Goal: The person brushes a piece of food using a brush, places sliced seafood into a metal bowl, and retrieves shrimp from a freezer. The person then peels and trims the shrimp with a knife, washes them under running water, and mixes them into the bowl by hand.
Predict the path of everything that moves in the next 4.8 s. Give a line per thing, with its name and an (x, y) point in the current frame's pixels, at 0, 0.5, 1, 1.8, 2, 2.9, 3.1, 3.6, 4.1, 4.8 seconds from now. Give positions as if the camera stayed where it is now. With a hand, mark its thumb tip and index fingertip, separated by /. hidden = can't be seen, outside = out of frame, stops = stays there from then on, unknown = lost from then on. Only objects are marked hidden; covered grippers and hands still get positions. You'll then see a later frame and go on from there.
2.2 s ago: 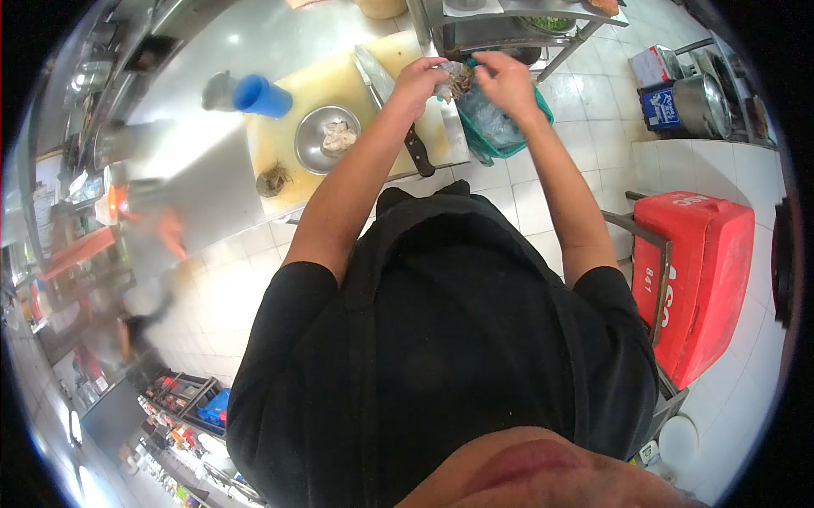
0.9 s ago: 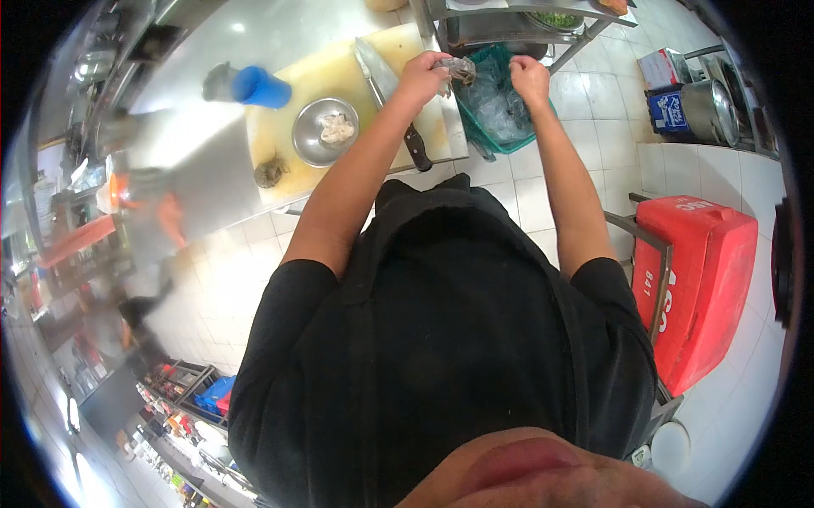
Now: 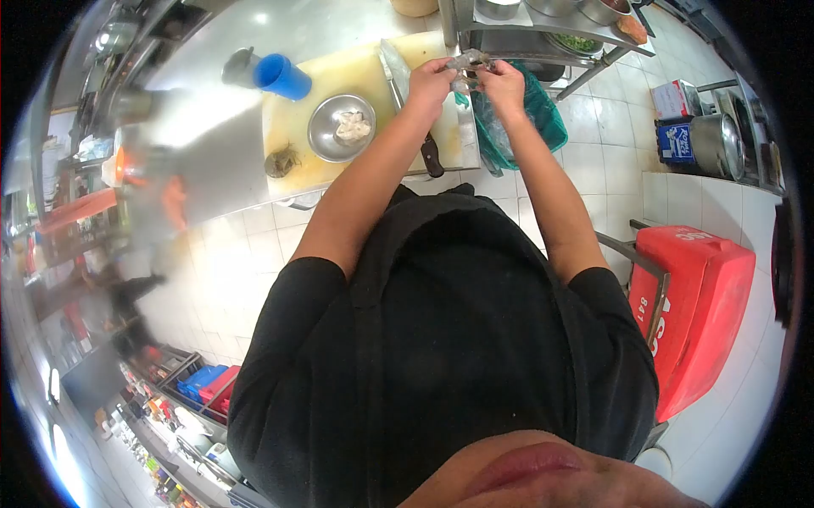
raw grey shrimp: (468, 62) (479, 67) (478, 75) (496, 69) (498, 61) (489, 73) (486, 75) (483, 83) (443, 85) (355, 123)
left hand: (454, 70)/(455, 61) (465, 72)/(463, 62) (465, 78)/(464, 67) (483, 71)/(482, 61) (486, 68)/(485, 59) (484, 77)/(482, 66) (483, 80)/(480, 69) (482, 82)/(484, 79) (440, 87)/(443, 80) (363, 125)/(357, 110)
right hand: (479, 69)/(477, 69) (470, 78)/(471, 74) (473, 84)/(473, 80) (496, 72)/(497, 65) (494, 64)/(495, 62) (505, 68)/(500, 64) (499, 69)/(495, 65) (499, 71)/(496, 64) (526, 48)/(525, 43) (422, 118)/(425, 102)

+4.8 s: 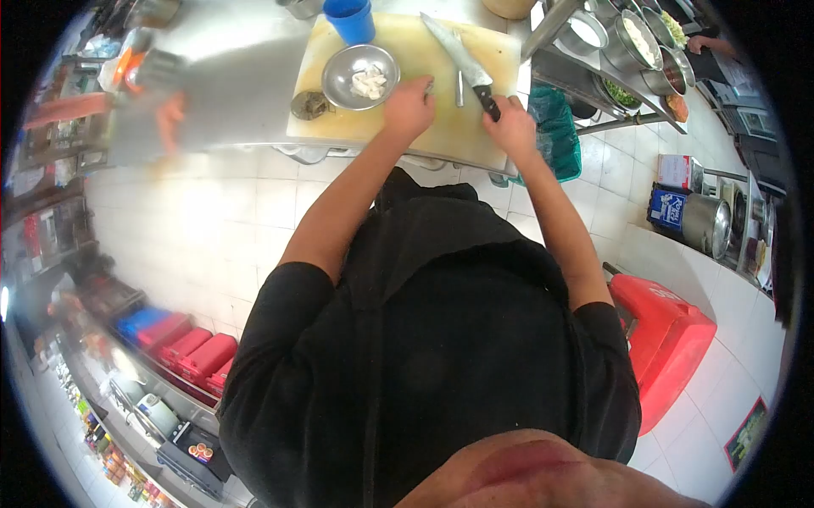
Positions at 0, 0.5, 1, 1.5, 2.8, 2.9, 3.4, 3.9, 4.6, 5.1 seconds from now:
raw grey shrimp: (429, 90) (435, 98) (432, 107) (436, 113) (436, 118) (435, 118) (439, 95) stops
raw grey shrimp: (309, 104) (309, 104) (309, 104) (309, 104) (309, 104) (309, 104) (309, 104) (314, 105) (298, 148) (397, 169)
small all-steel knife: (459, 79) (456, 86) (453, 93) (455, 131) (444, 144) (443, 148) (432, 168) (439, 111) stops
left hand: (429, 96)/(428, 79) (427, 123)/(430, 107) (424, 127)/(422, 110) (435, 132)/(430, 110) (433, 133)/(435, 114) (433, 134)/(436, 114) (385, 127)/(380, 102) (299, 113)/(288, 100) (288, 161)/(279, 149) (386, 173)/(387, 167)
right hand: (489, 112)/(498, 99) (447, 89)/(455, 75) (463, 127)/(469, 120) (467, 158)/(463, 144) (455, 167)/(451, 153) (455, 174)/(450, 161) (461, 193)/(454, 181) (457, 131)/(455, 120) (294, 156)/(295, 156) (408, 173)/(412, 174)

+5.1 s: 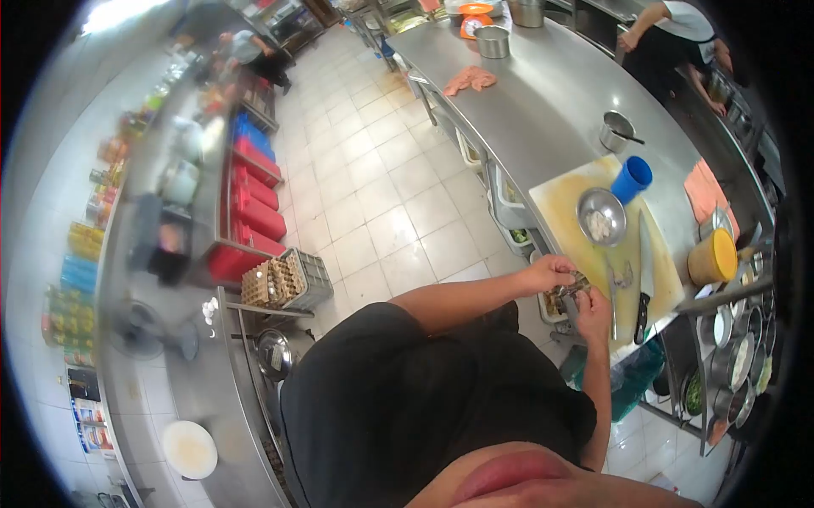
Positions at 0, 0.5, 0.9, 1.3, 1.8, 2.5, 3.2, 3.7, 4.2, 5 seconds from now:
raw grey shrimp: (571, 286) (609, 352) (618, 338) (621, 339) (626, 329) (636, 336) (642, 345) (643, 351) (649, 350) (631, 349)
left hand: (572, 280)/(576, 277) (618, 351)/(621, 346) (622, 336)/(626, 328) (627, 337)/(630, 337) (631, 326)/(635, 326) (640, 335)/(645, 334) (647, 343)/(653, 343) (647, 347)/(654, 345) (645, 346)/(653, 339) (630, 348)/(639, 339)
right hand: (582, 294)/(582, 297) (653, 371)/(652, 376) (655, 392)/(669, 383) (634, 347)/(637, 339) (641, 335)/(644, 325) (643, 348)/(651, 339) (654, 353)/(661, 346) (645, 361)/(648, 352) (649, 355)/(651, 353) (668, 382)/(672, 382)

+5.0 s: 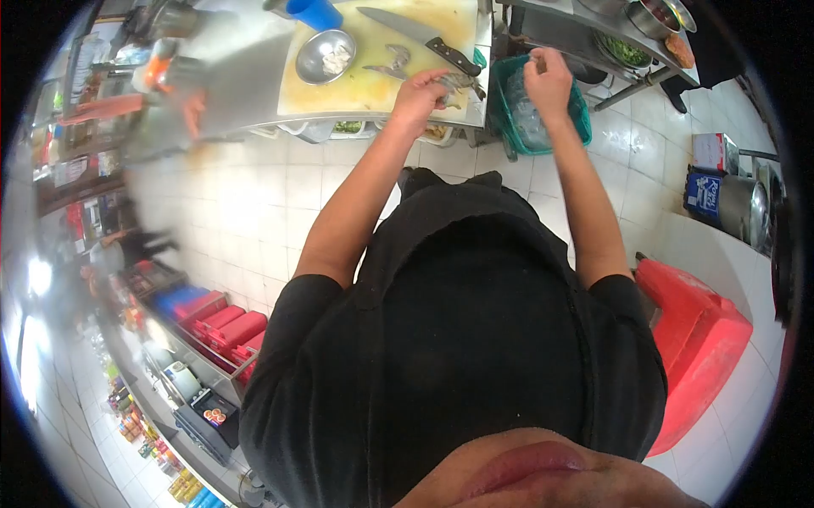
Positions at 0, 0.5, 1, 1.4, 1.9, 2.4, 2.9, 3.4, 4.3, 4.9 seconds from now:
raw grey shrimp: (457, 86) (454, 82) (438, 69) (445, 82) (443, 85) (467, 81) (454, 77) (457, 80) (407, 84) (362, 88)
left hand: (445, 89)/(448, 73) (450, 83)/(460, 64) (431, 77)/(438, 52) (438, 87)/(445, 57) (439, 87)/(443, 58) (455, 94)/(461, 61) (440, 83)/(440, 54) (443, 85)/(444, 52) (398, 91)/(394, 65) (359, 102)/(357, 77)
right hand: (532, 60)/(535, 55) (469, 81)/(465, 72) (460, 78)/(454, 67) (459, 83)/(460, 80) (457, 84)/(452, 77) (490, 68)/(485, 67) (562, 65)/(568, 61) (477, 80)/(468, 79) (540, 50)/(541, 46) (408, 90)/(409, 83)

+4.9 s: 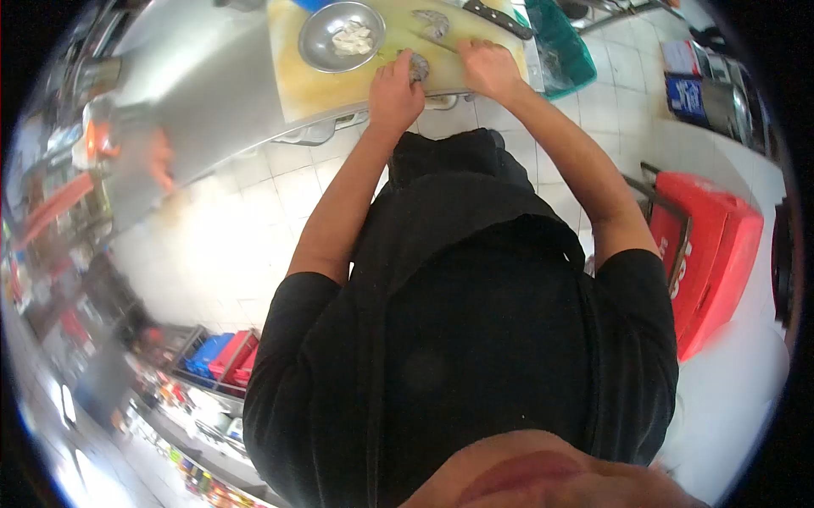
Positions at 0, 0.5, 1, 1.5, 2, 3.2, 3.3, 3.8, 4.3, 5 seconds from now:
raw grey shrimp: (434, 22) (434, 22) (434, 22) (434, 22) (434, 22) (434, 22) (434, 22) (415, 16) (396, 37) (522, 112)
raw grey shrimp: (417, 66) (423, 68) (429, 70) (427, 74) (421, 72) (393, 57) (381, 53) (315, 48) (314, 60) (487, 113)
small all-steel knife: (441, 44) (455, 74) (447, 64) (442, 83) (487, 89) (488, 54) stops
left hand: (416, 83)/(409, 53) (426, 84)/(419, 59) (429, 83)/(428, 60) (422, 88)/(423, 64) (418, 88)/(415, 63) (383, 62)/(375, 42) (370, 60)/(362, 41) (305, 54)/(306, 38) (296, 59)/(307, 50) (473, 100)/(490, 102)
right hand: (472, 62)/(471, 54) (464, 103)/(459, 83) (457, 89)/(447, 73) (451, 99)/(440, 82) (505, 116)/(491, 91) (453, 50)/(443, 38) (452, 36)/(438, 24) (402, 19)/(404, 19) (376, 39)/(371, 23) (521, 126)/(535, 106)

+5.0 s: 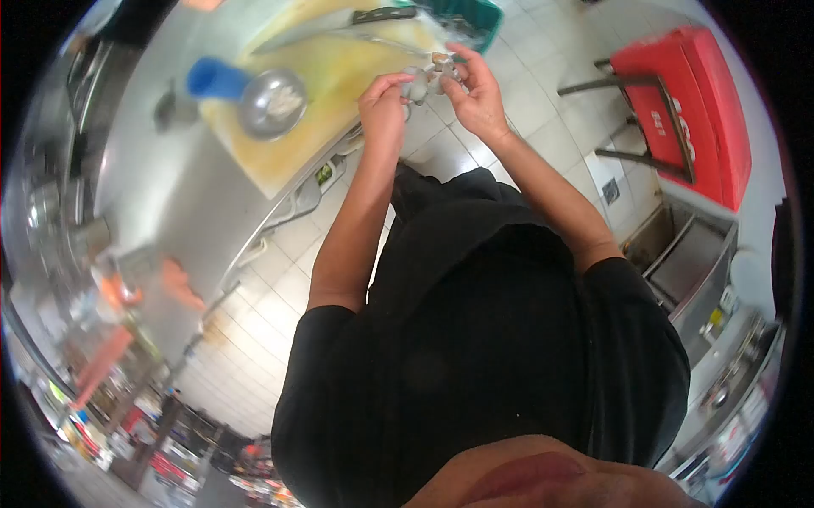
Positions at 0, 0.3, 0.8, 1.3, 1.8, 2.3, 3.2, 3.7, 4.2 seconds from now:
raw grey shrimp: (444, 69) (572, 113) (666, 212) (694, 243) (715, 268) (722, 279) (705, 290) (695, 322) (692, 325)
raw grey shrimp: (415, 86) (584, 127) (683, 229) (707, 252) (725, 274) (730, 289) (714, 296) (704, 325) (701, 328)
left hand: (397, 84)/(410, 76) (581, 113)/(587, 110) (686, 230)/(685, 226) (708, 254)/(709, 251) (724, 275)/(724, 273) (731, 290)/(731, 288) (715, 296)/(714, 295) (703, 325)/(703, 324) (702, 330)/(701, 330)
right hand: (445, 77)/(444, 54) (604, 129)/(599, 119) (689, 236)/(689, 230) (708, 261)/(708, 258) (725, 285)/(727, 284) (716, 324)/(713, 323) (704, 334)/(704, 329) (703, 329)/(702, 327) (697, 334)/(697, 332)

